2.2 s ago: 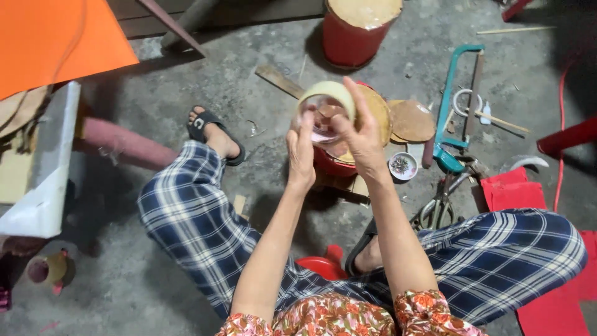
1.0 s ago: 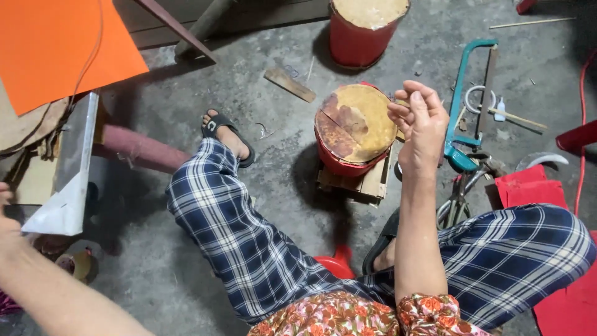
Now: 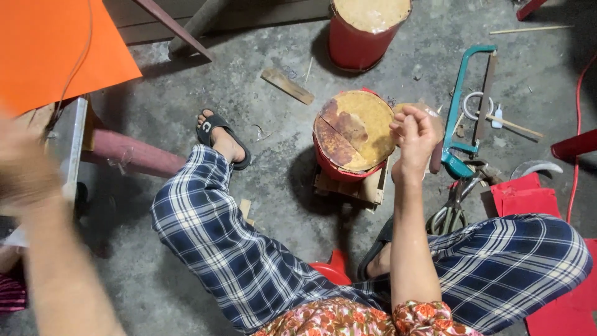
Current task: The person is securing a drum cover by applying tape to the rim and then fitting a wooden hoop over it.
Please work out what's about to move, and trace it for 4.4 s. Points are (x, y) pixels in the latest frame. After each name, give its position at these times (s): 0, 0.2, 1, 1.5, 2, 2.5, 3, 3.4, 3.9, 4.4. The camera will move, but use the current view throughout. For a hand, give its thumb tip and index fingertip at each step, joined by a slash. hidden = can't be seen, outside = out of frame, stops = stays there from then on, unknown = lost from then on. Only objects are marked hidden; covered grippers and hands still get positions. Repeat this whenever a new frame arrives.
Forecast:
left hand: (69, 119)/(48, 140) (269, 75)/(273, 66) (341, 107)/(341, 107) (328, 106)/(324, 108) (327, 106)/(327, 108) (338, 116)/(336, 108) (333, 115)/(327, 105) (332, 112)/(324, 105) (331, 111)/(323, 102) (324, 106)/(327, 103)
right hand: (408, 117)/(406, 110) (396, 128)/(399, 118) (383, 136)/(399, 118) (387, 133)/(400, 113) (388, 133)/(399, 112) (389, 132)/(400, 112) (389, 133)/(400, 112) (392, 131)/(401, 113) (390, 140)/(398, 139) (394, 141)/(399, 125)

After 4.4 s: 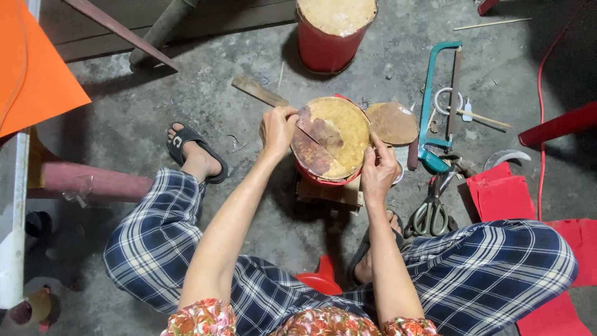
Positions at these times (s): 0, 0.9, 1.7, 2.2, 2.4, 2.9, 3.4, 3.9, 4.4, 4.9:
left hand: (298, 117)/(301, 113) (288, 116)/(285, 94) (338, 147)/(330, 122) (318, 147)/(314, 116) (318, 150)/(319, 117) (289, 134)/(292, 109) (297, 125)/(286, 111) (295, 131)/(280, 112) (294, 134)/(289, 122) (274, 147)/(263, 132)
right hand: (371, 149)/(374, 133) (375, 145)/(385, 128) (344, 159)/(347, 152) (343, 161)/(340, 161) (352, 162)/(347, 163) (411, 142)/(400, 151) (373, 141)/(380, 125) (367, 146)/(382, 129) (468, 220)/(525, 206) (531, 284)/(535, 276)

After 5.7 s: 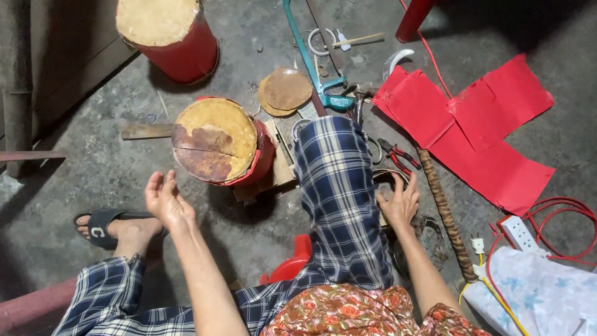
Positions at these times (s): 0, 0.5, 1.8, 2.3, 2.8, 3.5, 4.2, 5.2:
tan perforated hoop: (392, 189) (391, 185) (405, 126) (392, 131) (416, 110) (452, 114) (407, 106) (206, 140)
left hand: (173, 175)/(156, 173) (171, 176)/(164, 176) (176, 175)/(175, 173) (176, 176)/(176, 173) (174, 177)/(174, 174) (171, 178)/(171, 174) (149, 168)/(143, 161) (143, 165)/(146, 156)
right hand: (379, 197)/(395, 175) (382, 183)/(414, 165) (422, 141)/(432, 137) (411, 137)/(433, 137) (416, 142)/(415, 138) (440, 131)/(441, 126) (434, 105)/(447, 82) (273, 157)/(264, 118)

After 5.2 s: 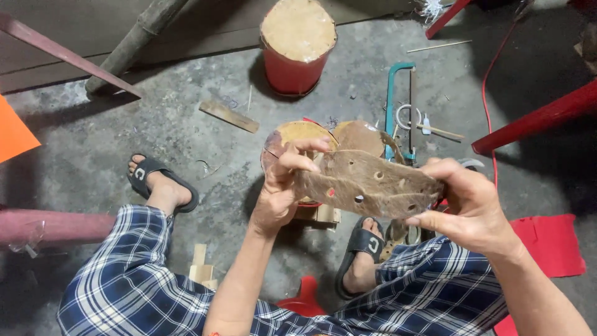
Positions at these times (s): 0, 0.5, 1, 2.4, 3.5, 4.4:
tan perforated hoop: (366, 183) (355, 172) (378, 216) (268, 122) (282, 131) (318, 151)
teal hacksaw: (401, 112) (401, 112) (401, 112) (406, 116) (476, 225) (425, 184)
large metal scissors: (416, 220) (416, 220) (416, 220) (416, 220) (416, 220) (410, 198)
left hand: (308, 178)/(315, 172) (296, 161)/(298, 151) (376, 230)/(376, 173) (209, 130)/(220, 132) (234, 133)/(243, 127) (272, 146)/(267, 141)
right hand: (408, 223)/(415, 187) (409, 182)/(382, 176) (389, 192)/(372, 206) (393, 182)/(395, 168) (446, 315)/(452, 301) (398, 210)/(416, 206)

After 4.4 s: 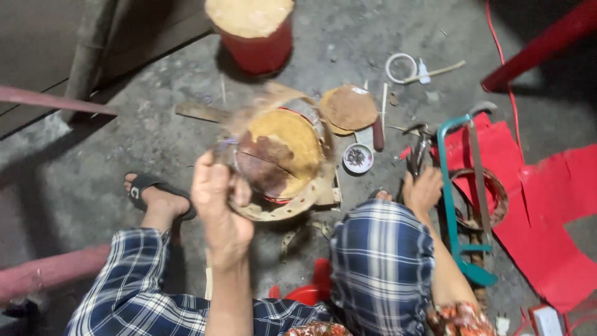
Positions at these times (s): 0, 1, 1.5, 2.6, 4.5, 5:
tan perforated hoop: (277, 154) (282, 168) (238, 151) (254, 144) (263, 152) (217, 152)
large metal scissors: (417, 163) (553, 164) outside outside (471, 124) (428, 185)
left hand: (220, 162)/(217, 155) (244, 193)/(239, 163) (233, 210)/(241, 184) (263, 217)/(267, 200) (261, 197)/(234, 164) (195, 201)/(194, 185)
right hand: (408, 176)/(426, 169) (563, 151)/(543, 149) (403, 281)/(341, 242) (324, 269)/(306, 296) (513, 86)/(517, 112) (450, 173)/(454, 178)

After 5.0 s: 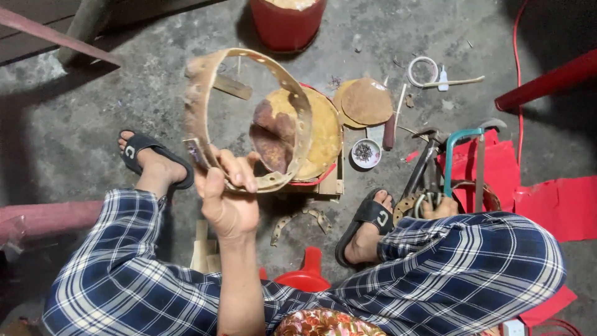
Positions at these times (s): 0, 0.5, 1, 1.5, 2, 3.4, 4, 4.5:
tan perforated hoop: (248, 121) (275, 122) (306, 135) (305, 146) (269, 120) (375, 80) (339, 113) (355, 94)
large metal scissors: (432, 191) (419, 197) stops
left hand: (218, 170)/(218, 153) (261, 172)/(254, 150) (337, 197)/(324, 181) (345, 194)/(329, 183) (241, 181)/(253, 159) (246, 165)/(245, 166) (242, 160)/(232, 156) (254, 167)/(232, 160)
right hand: (449, 183)/(451, 189) (446, 184)/(454, 183) (359, 182)/(363, 169) (342, 180)/(340, 183) (355, 138)/(335, 124) (421, 88)/(413, 81) (392, 103)/(382, 97) (404, 94)/(404, 89)

